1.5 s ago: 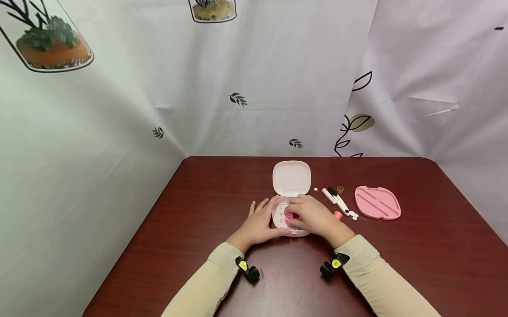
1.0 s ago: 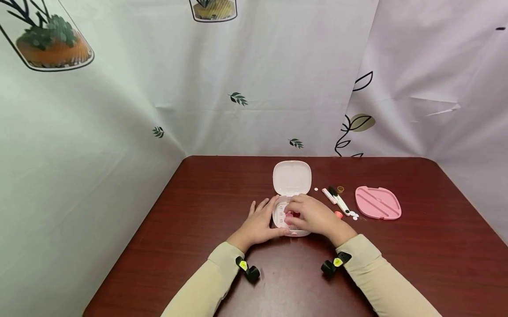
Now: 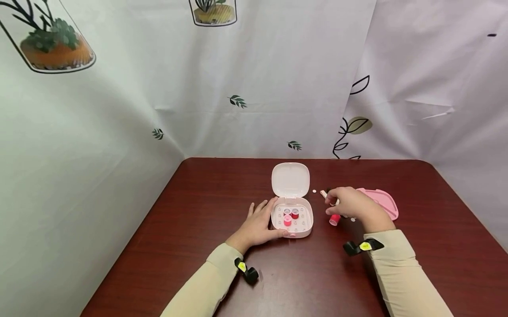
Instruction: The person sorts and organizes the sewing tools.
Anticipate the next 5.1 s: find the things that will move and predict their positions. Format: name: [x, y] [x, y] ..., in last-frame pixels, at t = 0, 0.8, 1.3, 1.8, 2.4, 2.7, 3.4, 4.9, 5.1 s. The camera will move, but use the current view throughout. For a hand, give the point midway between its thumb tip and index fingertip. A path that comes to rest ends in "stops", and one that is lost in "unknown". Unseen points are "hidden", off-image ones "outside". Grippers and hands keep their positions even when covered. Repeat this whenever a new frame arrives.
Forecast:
coral pink thread spool: [334, 219] [344, 228] [338, 222] [319, 208] [299, 218] [297, 220] stops
right hand: [326, 211] [334, 227] [339, 227] [316, 211] [296, 220] [294, 223] [293, 223] [354, 192] [362, 194]

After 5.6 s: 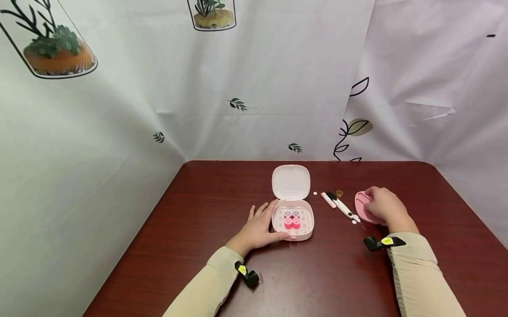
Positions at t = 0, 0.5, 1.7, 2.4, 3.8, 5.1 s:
pink insert tray: [371, 207] [356, 200] [325, 215] [325, 213] [291, 218] [289, 218]
right hand: [369, 201] [352, 192] [315, 207] [311, 208] [281, 214] [282, 215]

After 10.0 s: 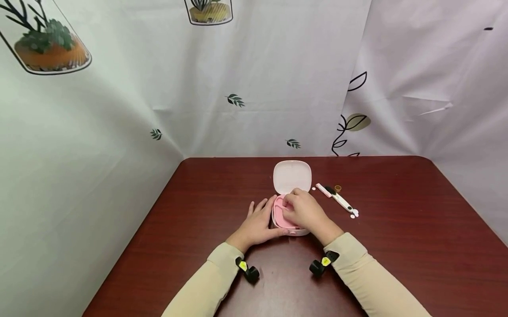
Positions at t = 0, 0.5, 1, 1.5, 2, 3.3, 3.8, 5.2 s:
white thread snips with black blades: [341, 199] [341, 199] [341, 199] [341, 199] [341, 199] hidden [339, 200] [319, 199]
right hand: [283, 211] [282, 212] [282, 212] [285, 202] [283, 208] [327, 185] [341, 203] [320, 203]

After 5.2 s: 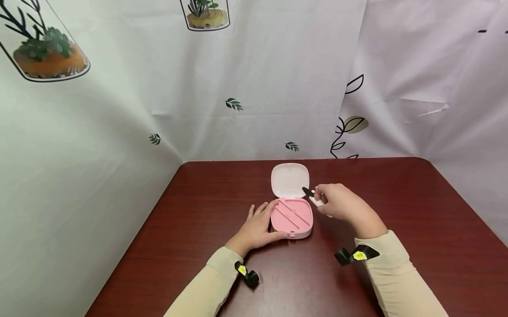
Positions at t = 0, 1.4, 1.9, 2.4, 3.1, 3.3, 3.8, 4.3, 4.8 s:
white thread snips with black blades: [317, 202] [293, 216] stops
right hand: [319, 205] [292, 220] [300, 194] [324, 187] [324, 194] [325, 193] [324, 189] [316, 195] [318, 193]

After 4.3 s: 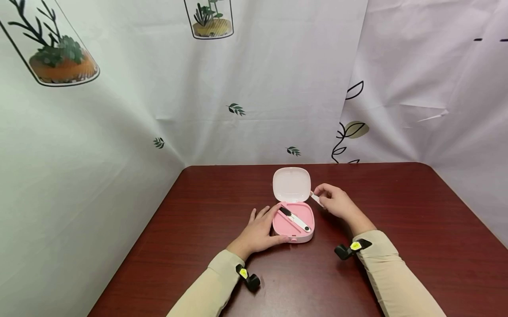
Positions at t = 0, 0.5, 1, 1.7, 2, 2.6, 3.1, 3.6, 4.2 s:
small white needle case: [317, 200] [318, 197] [313, 208] [313, 208] [313, 206] [317, 191] [307, 191] [298, 208] [297, 211]
right hand: [317, 198] [319, 196] [318, 194] [313, 205] [313, 206] [319, 194] [309, 194] [298, 210] [299, 212]

